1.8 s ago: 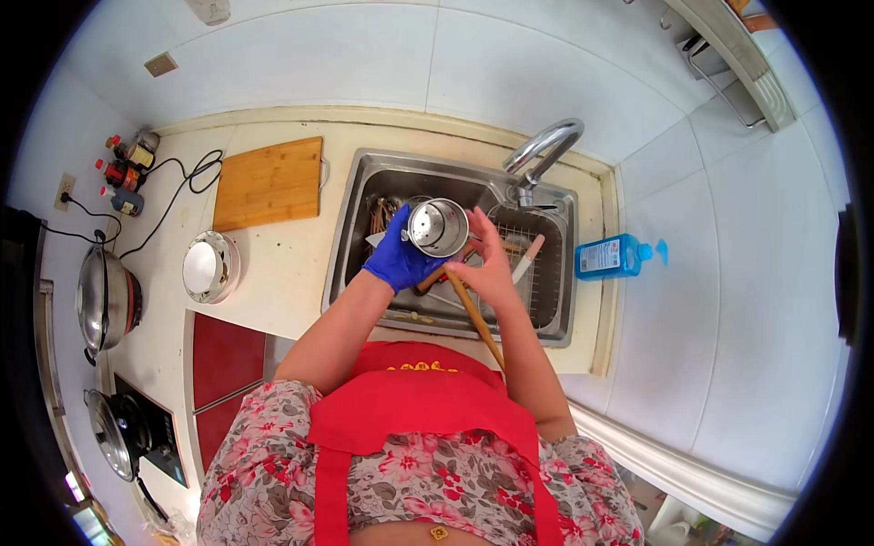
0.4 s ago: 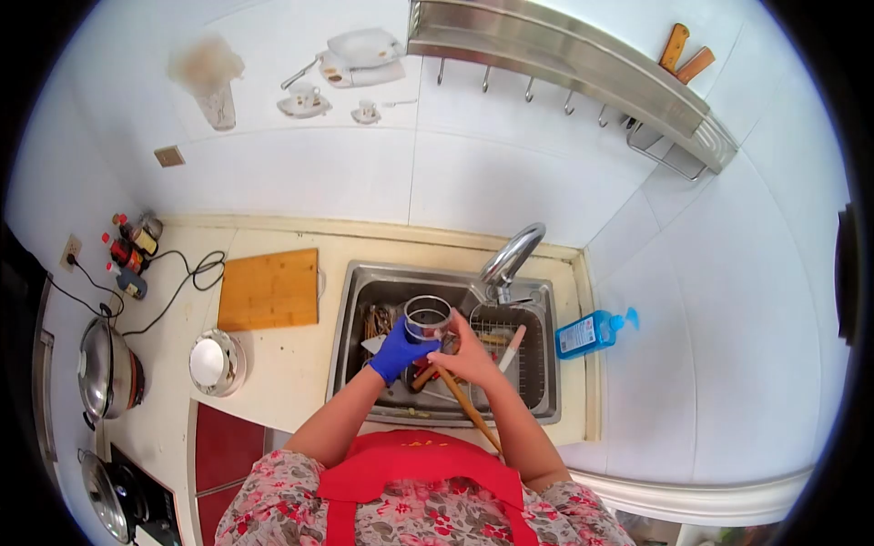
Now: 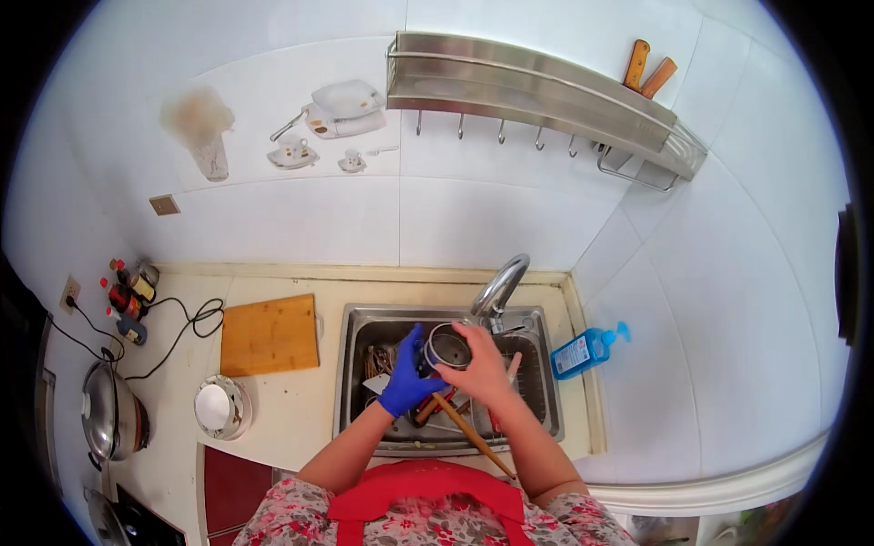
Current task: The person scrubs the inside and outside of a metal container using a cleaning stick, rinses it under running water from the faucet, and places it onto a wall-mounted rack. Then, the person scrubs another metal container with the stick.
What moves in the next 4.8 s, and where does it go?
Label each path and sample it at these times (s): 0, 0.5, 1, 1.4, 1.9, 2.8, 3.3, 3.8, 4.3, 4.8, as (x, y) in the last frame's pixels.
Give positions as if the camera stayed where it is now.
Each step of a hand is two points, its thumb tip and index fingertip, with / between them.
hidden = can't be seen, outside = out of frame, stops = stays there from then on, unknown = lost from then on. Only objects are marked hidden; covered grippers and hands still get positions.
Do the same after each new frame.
perforated steel utensil holder: (449, 348) (477, 10) (446, 60) (438, 111) stops
perforated steel utensil holder: hidden hidden hidden hidden hidden (379, 411) (394, 396) (447, 361) (435, 361) (431, 360)
left hand: (444, 374)/(421, 332) (410, 352)/(395, 331) (402, 351)/(394, 333) (400, 351)/(394, 333) (387, 354)/(382, 346) (381, 412)/(382, 409) (396, 382)/(398, 378) (441, 372)/(434, 370) (418, 362)/(420, 365) (415, 357)/(422, 360)
right hand: (445, 364)/(461, 321) outside (442, 42)/(462, 24) (442, 48)/(459, 40) (538, 218)/(534, 216) (424, 422)/(421, 421) (412, 401)/(419, 385) (446, 367)/(439, 372) (497, 374)/(493, 371) (630, 329)/(623, 337)

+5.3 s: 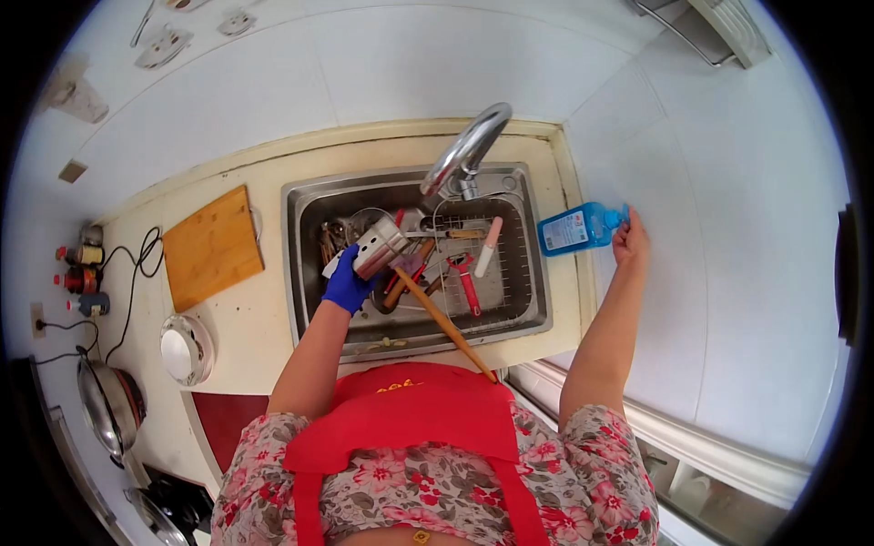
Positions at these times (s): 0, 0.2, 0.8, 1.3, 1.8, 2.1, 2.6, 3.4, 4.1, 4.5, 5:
perforated steel utensil holder: (380, 247) (377, 247) (359, 255) (346, 265) (368, 253) (391, 259) (407, 239) (386, 240) (390, 236) (393, 240) (402, 233)
left hand: (354, 247)/(366, 246) (350, 247)/(363, 246) (334, 254)/(346, 254) (323, 266)/(336, 268) (343, 247)/(357, 248) (364, 248)/(381, 253) (376, 240)/(396, 239) (367, 241)/(387, 237) (375, 245)/(388, 238) (377, 238)/(396, 232) (377, 236)/(399, 232)
right hand: (632, 207)/(628, 217) (631, 208)/(626, 217) (439, 253)/(434, 240) (373, 231)/(363, 219) (388, 242)/(382, 230) (402, 246)/(394, 245) (500, 207)/(492, 202) (418, 192)/(403, 187) (404, 188)/(392, 184) (400, 209)/(386, 208) (436, 214)/(423, 211)

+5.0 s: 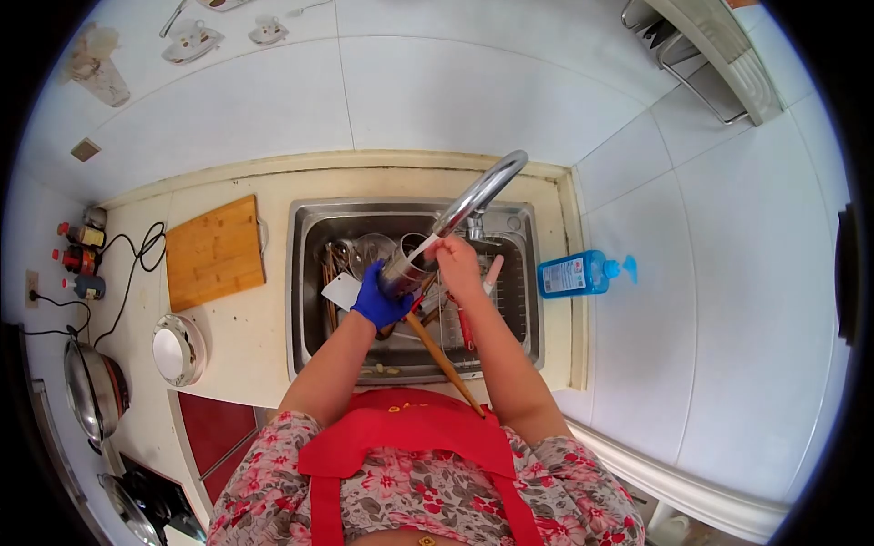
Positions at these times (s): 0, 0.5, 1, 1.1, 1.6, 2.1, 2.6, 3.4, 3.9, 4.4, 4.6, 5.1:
perforated steel utensil holder: (407, 265) (397, 266) (356, 273) (350, 273) (364, 279) (364, 284) (368, 285) (376, 285) stops
long wooden cleaning stick: (445, 364) (445, 364) (425, 328) (425, 326) (507, 319) (501, 306) (510, 316) (480, 321) (491, 313) (485, 316) (478, 324) (472, 327)
left hand: (383, 265)/(404, 264) (370, 265)/(394, 267) (330, 275)/(351, 268) (324, 275)/(344, 267) (331, 276)/(352, 271) (331, 274)/(350, 272) (335, 271)/(359, 267) (349, 265)/(368, 267) (344, 268)/(366, 268) (347, 266)/(368, 268) (347, 268)/(367, 270) (348, 273)/(373, 274)
right hand: (443, 252)/(431, 248) (486, 239)/(484, 236) (414, 326)/(417, 315) (419, 322)/(420, 311) (457, 309)/(457, 306) (445, 303)/(445, 305) (455, 311)/(440, 299) (415, 308)/(403, 298) (424, 307)/(409, 293) (413, 309)/(402, 299) stops

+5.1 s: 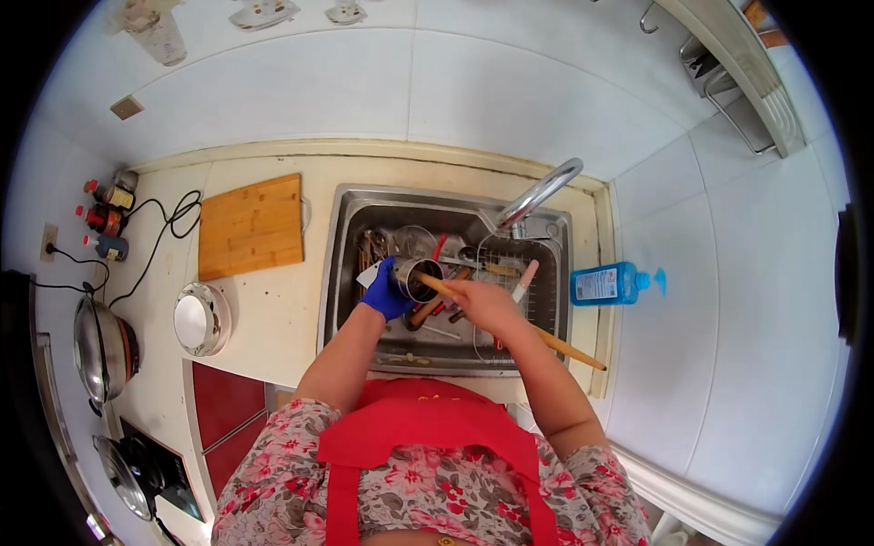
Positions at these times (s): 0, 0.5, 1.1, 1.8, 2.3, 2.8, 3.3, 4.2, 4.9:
long wooden cleaning stick: (511, 322) (527, 321) (500, 331) (518, 314) (486, 326) (494, 322) (485, 328) (503, 327) (498, 318)
left hand: (394, 258)/(417, 262) (383, 246)/(416, 251) (384, 250)/(413, 256) (393, 243)/(417, 253) (384, 244)/(404, 248) (387, 241)/(404, 246) (392, 246)/(406, 252) (383, 248)/(411, 253) (390, 249)/(419, 250)
right hand: (459, 298)/(449, 286) (473, 300)/(459, 283) (443, 306)/(430, 292) (450, 296)/(441, 283) (437, 293)/(433, 278) (443, 291)/(439, 275) (449, 301)/(444, 283) (454, 309)/(439, 292) (443, 293)/(430, 276)

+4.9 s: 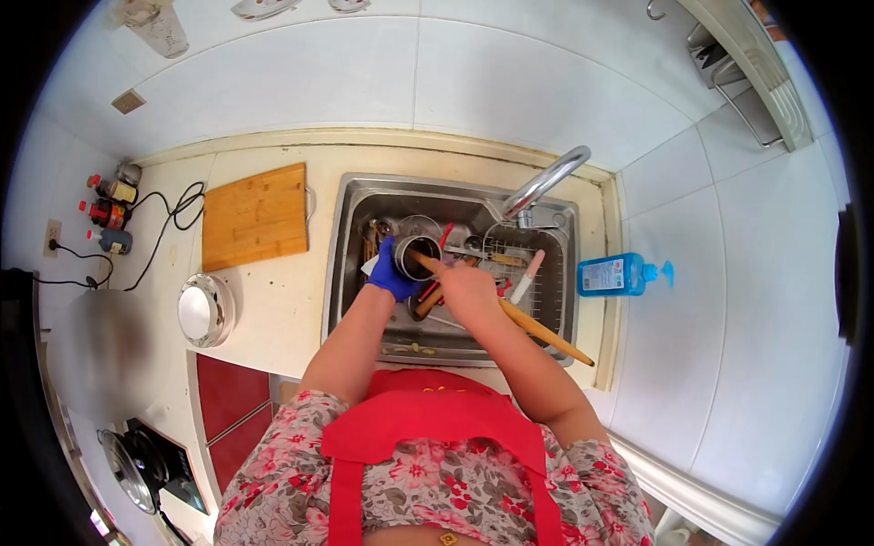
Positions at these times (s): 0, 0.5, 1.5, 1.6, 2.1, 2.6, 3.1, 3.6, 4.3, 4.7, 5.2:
perforated steel utensil holder: (417, 255) (411, 252) (413, 255) (416, 259) (399, 251) (410, 260) (417, 266) (403, 258) (416, 260) stops
long wooden cleaning stick: (504, 307) (504, 297) (511, 301) (513, 308) (500, 323) (503, 322) (506, 325) (527, 312) (510, 313) (505, 314) (511, 324)
left hand: (395, 237)/(424, 239) (383, 231)/(411, 234) (386, 230)/(410, 234) (388, 233)/(409, 237) (376, 229)/(392, 232) (387, 234)/(401, 238) (394, 240)/(411, 247) (382, 234)/(401, 239) (390, 234)/(407, 240) stops
right hand: (449, 281)/(436, 264) (446, 276)/(431, 256) (445, 275)/(436, 261) (445, 283)/(434, 272) (447, 294)/(438, 281) (454, 288)/(444, 272) (452, 291)/(446, 277) (480, 300)/(468, 293) (460, 288)/(451, 269) (449, 286)/(443, 269) (459, 292)/(453, 279)

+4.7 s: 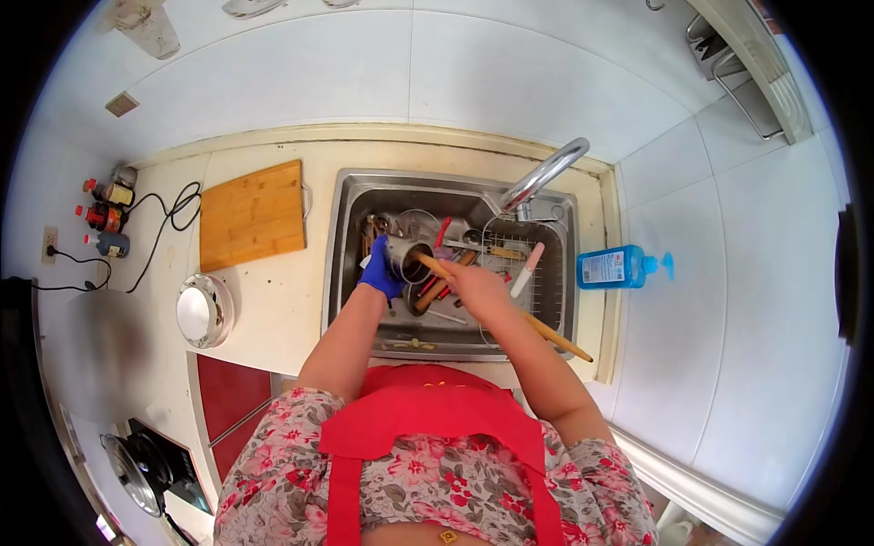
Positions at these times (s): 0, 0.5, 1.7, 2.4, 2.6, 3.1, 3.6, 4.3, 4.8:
long wooden cleaning stick: (505, 308) (511, 318) (511, 327) (508, 312) (502, 310) (519, 297) (515, 286) (510, 282) (512, 297)
left hand: (387, 235)/(406, 240) (387, 231)/(401, 236) (389, 229)/(402, 234) (396, 235)/(412, 242) (390, 235)/(413, 237) (410, 250)/(419, 243) (389, 237)/(411, 235) (385, 231)/(423, 230) (395, 228)/(422, 230)
right hand: (448, 281)/(441, 264) (458, 286)/(452, 274) (463, 296)/(456, 277) (451, 287)/(445, 273) (449, 287)/(438, 273) (457, 281)/(449, 265) (448, 274)/(444, 269) (441, 276)/(440, 274) (448, 272)/(435, 252)

